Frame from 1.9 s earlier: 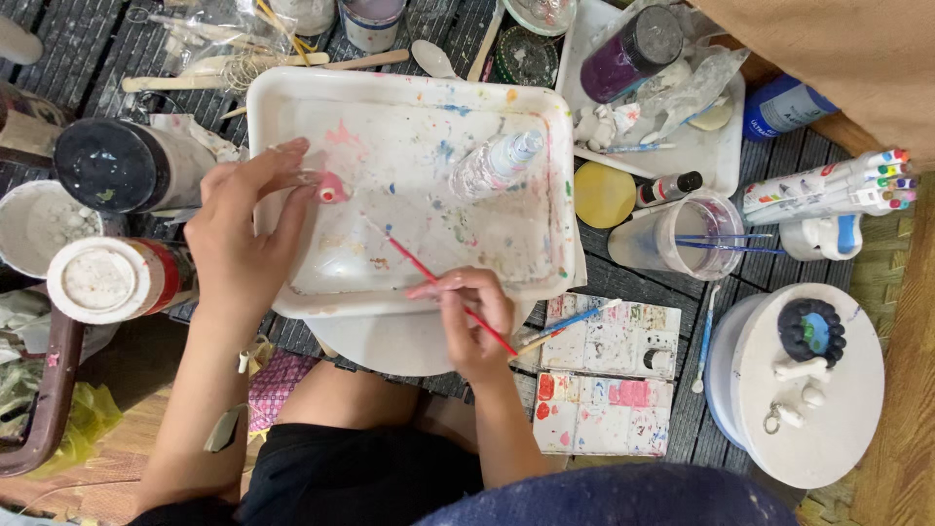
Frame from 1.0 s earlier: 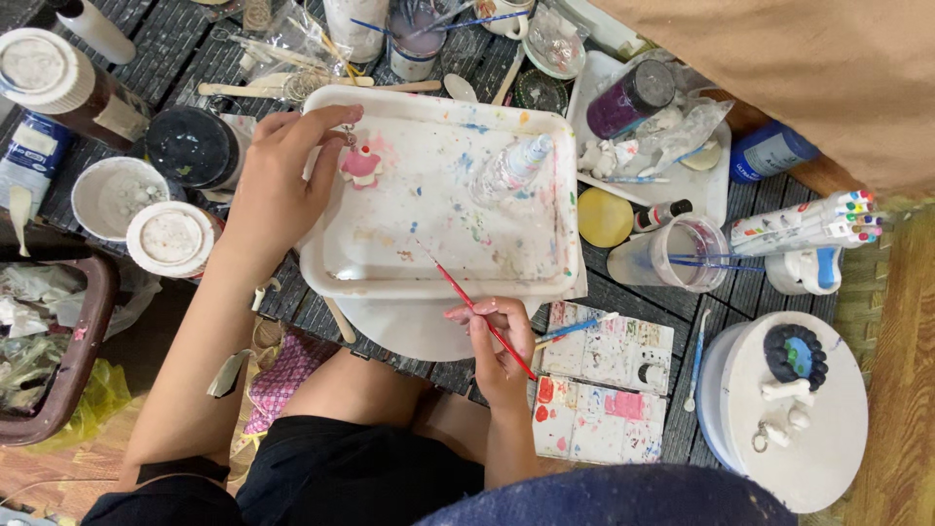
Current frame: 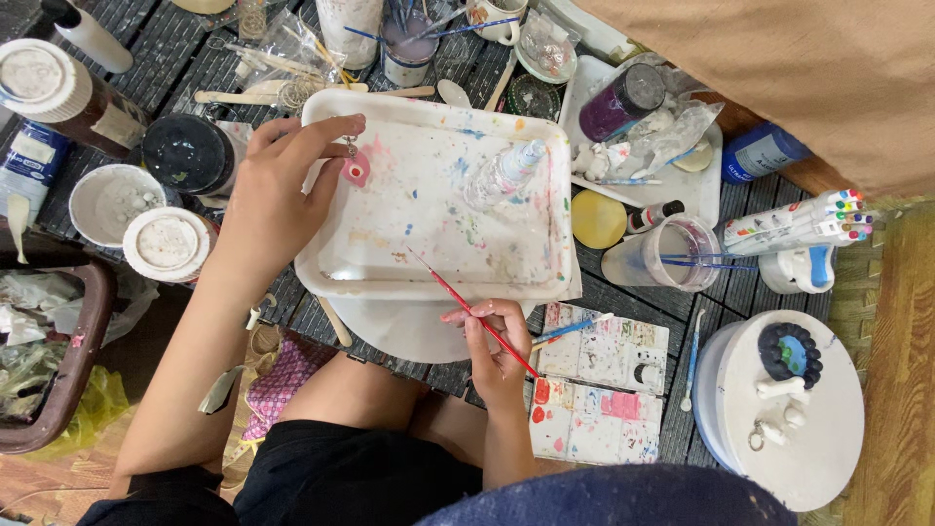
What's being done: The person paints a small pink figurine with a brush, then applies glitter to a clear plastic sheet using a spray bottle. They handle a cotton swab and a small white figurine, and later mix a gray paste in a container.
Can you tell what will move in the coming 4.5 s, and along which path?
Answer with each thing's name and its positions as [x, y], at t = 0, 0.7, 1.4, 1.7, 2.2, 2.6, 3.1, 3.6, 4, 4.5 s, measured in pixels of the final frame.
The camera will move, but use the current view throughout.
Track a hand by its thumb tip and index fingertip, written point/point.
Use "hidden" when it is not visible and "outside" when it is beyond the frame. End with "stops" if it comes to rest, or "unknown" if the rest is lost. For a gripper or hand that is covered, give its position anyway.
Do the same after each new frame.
thin red paintbrush: [475, 314] [473, 312] [426, 254] [414, 245] [415, 242] [420, 243] [423, 239] [409, 246] stops
left hand: [340, 163]/[356, 125] [344, 168]/[351, 124] [341, 161]/[344, 113] [338, 158]/[341, 111] stops
right hand: [472, 316]/[478, 312] [468, 312]/[476, 310] [422, 259]/[429, 255] [412, 249]/[417, 244] [410, 243]/[415, 239] [415, 245]/[421, 242] [420, 240]/[422, 237] [406, 250]/[409, 244] stops

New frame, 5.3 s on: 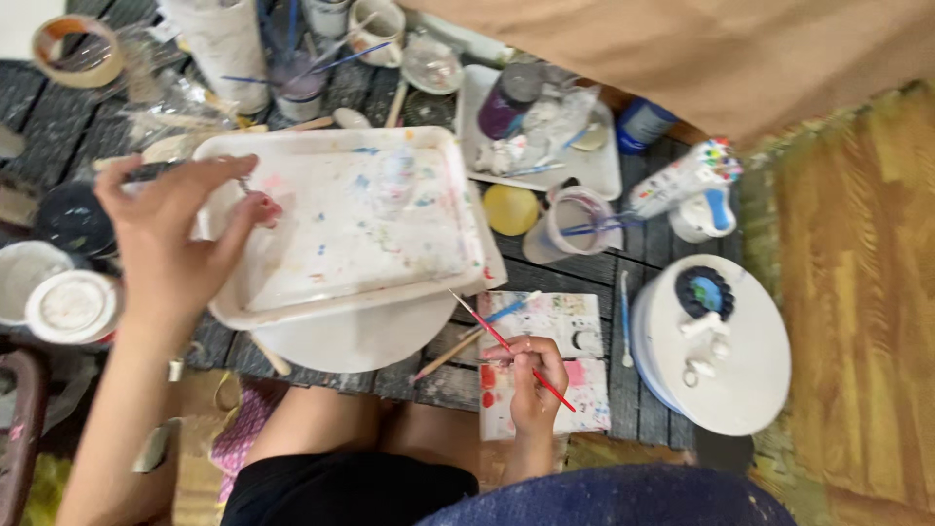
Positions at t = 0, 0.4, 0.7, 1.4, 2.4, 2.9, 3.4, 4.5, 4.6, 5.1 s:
small pink figurine keychain: [264, 210] [356, 206] [526, 223] [702, 200] hidden hidden hidden hidden [657, 217] [661, 223]
thin red paintbrush: [513, 352] [616, 410] [696, 415] [730, 199] [720, 212] [729, 218] [727, 219] [732, 231] [731, 234] [751, 256]
left hand: [257, 202]/[247, 175] [342, 185]/[345, 174] [538, 212]/[536, 197] [714, 189]/[726, 156] [686, 216]/[705, 195] [684, 217]/[706, 195] [681, 216]/[700, 196] [656, 208]/[687, 191] [663, 201]/[689, 190] [639, 200]/[653, 184]
right hand: [520, 353]/[518, 351] [624, 408]/[612, 402] [704, 423]/[678, 403] [697, 212]/[715, 205] [693, 222]/[709, 220] [702, 226]/[717, 226] [700, 230]/[715, 227] [705, 237]/[718, 235] [704, 241]/[718, 238] [720, 261]/[734, 260]

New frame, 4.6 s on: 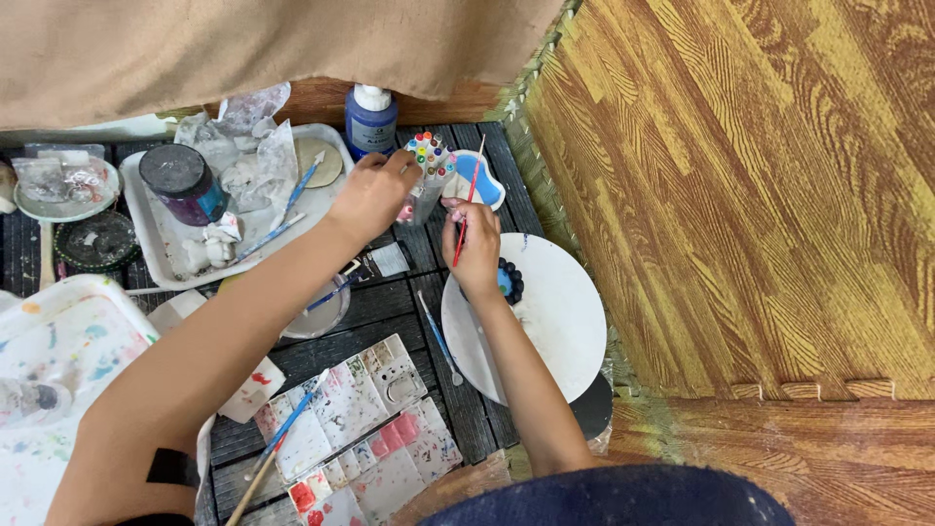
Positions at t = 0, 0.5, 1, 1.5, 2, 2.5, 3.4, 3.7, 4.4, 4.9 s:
thin red paintbrush: [467, 202] [481, 224] [464, 390] [446, 458] [416, 430] [383, 422] [389, 391] outside outside outside
large paint-stained white tray: [41, 409] [41, 409] [41, 409] [62, 402] [70, 411] [67, 419] [37, 449] [28, 445] outside outside
small clear spray bottle: [29, 400] [29, 400] [29, 400] [29, 400] [29, 400] [29, 400] [29, 400] [29, 400] [29, 400] [46, 413]
left hand: [400, 195]/[416, 173] [334, 227]/[336, 205] outside outside outside outside outside outside outside outside
right hand: [451, 219]/[455, 213] [462, 238]/[468, 234] [453, 388]/[451, 383] [453, 448]/[435, 432] [438, 431]/[419, 418] [411, 422]/[398, 421] [415, 390]/[409, 387] [77, 292]/[68, 286] outside [28, 418]/[17, 387]

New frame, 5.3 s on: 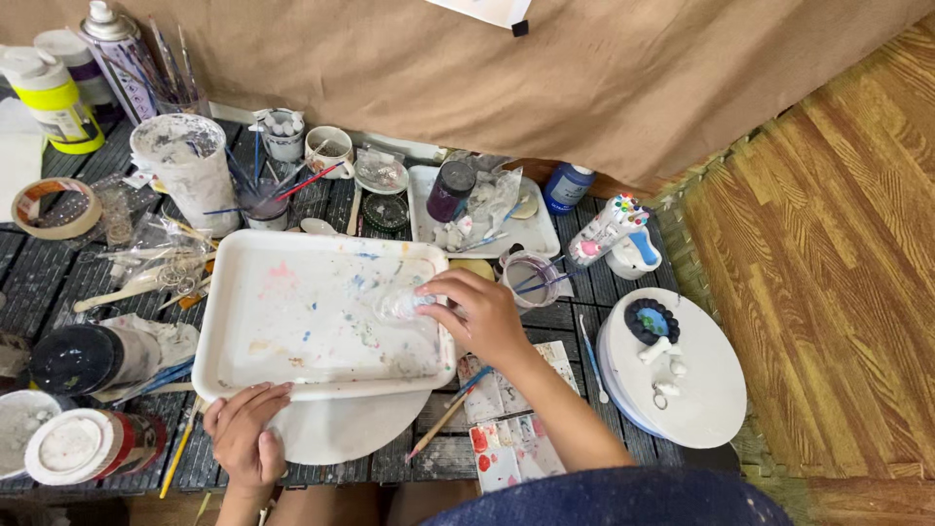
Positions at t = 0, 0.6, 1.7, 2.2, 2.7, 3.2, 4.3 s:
small clear spray bottle: [411, 304] [628, 349] [567, 295] stops
clear plastic sheet of glittery rhinestones: [114, 206] [114, 206] [114, 206] [114, 206] [114, 206] [99, 187] [62, 194]
left hand: [265, 422]/[285, 397] [269, 424]/[276, 399] [303, 434]/[301, 407] [275, 406]/[273, 398] [76, 238]/[76, 231] [96, 234]/[77, 218] [85, 212]/[63, 230]
right hand: [419, 312]/[425, 292] [689, 359]/[689, 351] [584, 352]/[607, 334] [470, 380]/[474, 362] [503, 346]/[508, 332] [500, 347]/[504, 329] [419, 355]/[411, 348]

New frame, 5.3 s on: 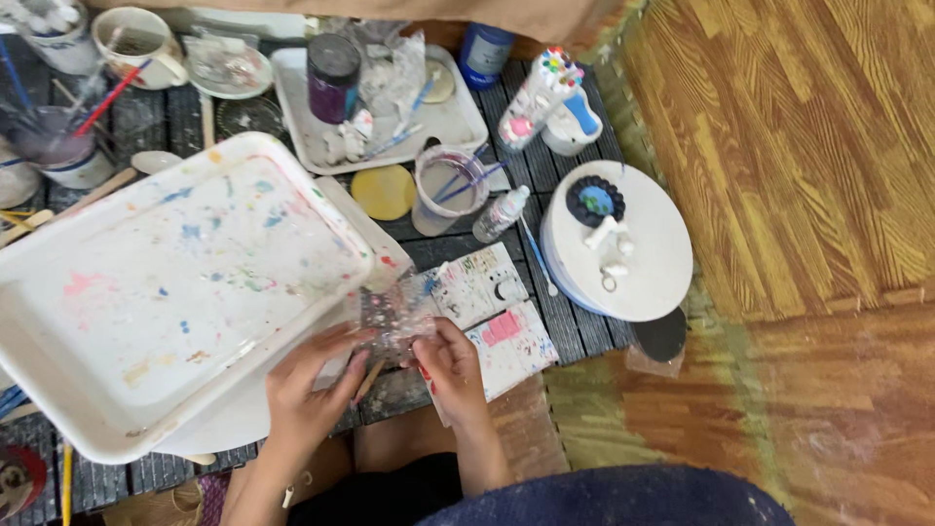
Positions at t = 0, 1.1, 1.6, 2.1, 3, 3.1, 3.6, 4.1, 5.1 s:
clear plastic sheet of glittery rhinestones: [397, 317] [487, 293] [439, 302] [521, 250] [544, 133] [537, 128] [527, 113] stops
left hand: [365, 350]/[354, 334] [448, 317]/[443, 289] [414, 316]/[404, 281] [423, 322]/[420, 289] [411, 357]/[413, 342] stops
right hand: [420, 344]/[416, 324] [485, 328]/[489, 321] [463, 327]/[462, 322] [521, 285]/[519, 284] [551, 168]/[551, 161] [545, 166]/[543, 160] [533, 144]/[531, 145] [533, 139]/[536, 141] [530, 137]/[530, 135]

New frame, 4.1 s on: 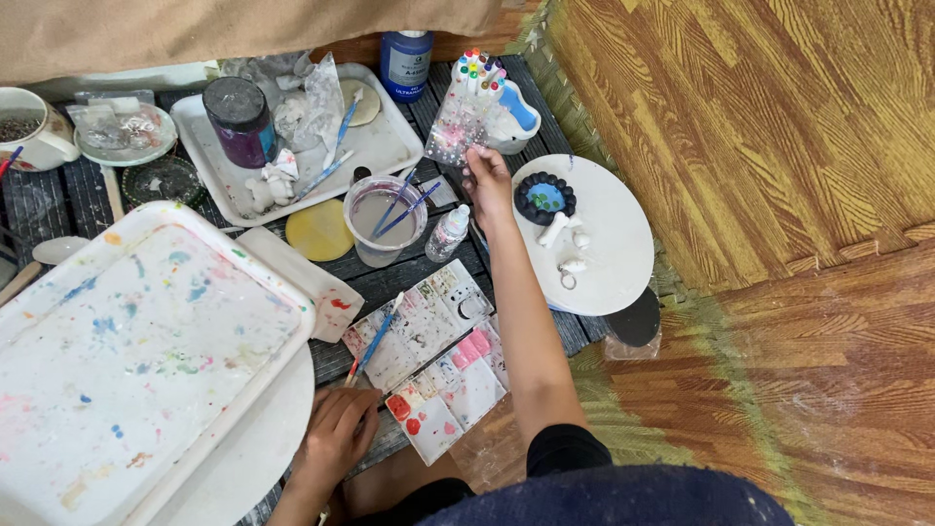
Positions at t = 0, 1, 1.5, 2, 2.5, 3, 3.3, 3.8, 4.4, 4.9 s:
clear plastic sheet of glittery rhinestones: [457, 131] [458, 128] [553, 125] [462, 316] [350, 342] [333, 349] [333, 344] [327, 356] [317, 344] [316, 349]
left hand: [373, 408]/[373, 394] [372, 407]/[372, 394] [372, 410]/[371, 397] [397, 430]/[393, 405] [308, 378]/[300, 348] [307, 387]/[291, 364] [312, 392]/[290, 366] [303, 389]/[286, 382] [322, 398]/[282, 370] [322, 399]/[284, 371]
right hand: [471, 152]/[474, 153] [468, 149]/[468, 147] [524, 161]/[524, 156] [468, 323]/[462, 326] [371, 382]/[365, 373] [370, 374]/[369, 359] [373, 368]/[367, 350] [366, 388]/[368, 358] [361, 388]/[371, 351] [346, 389]/[362, 340]

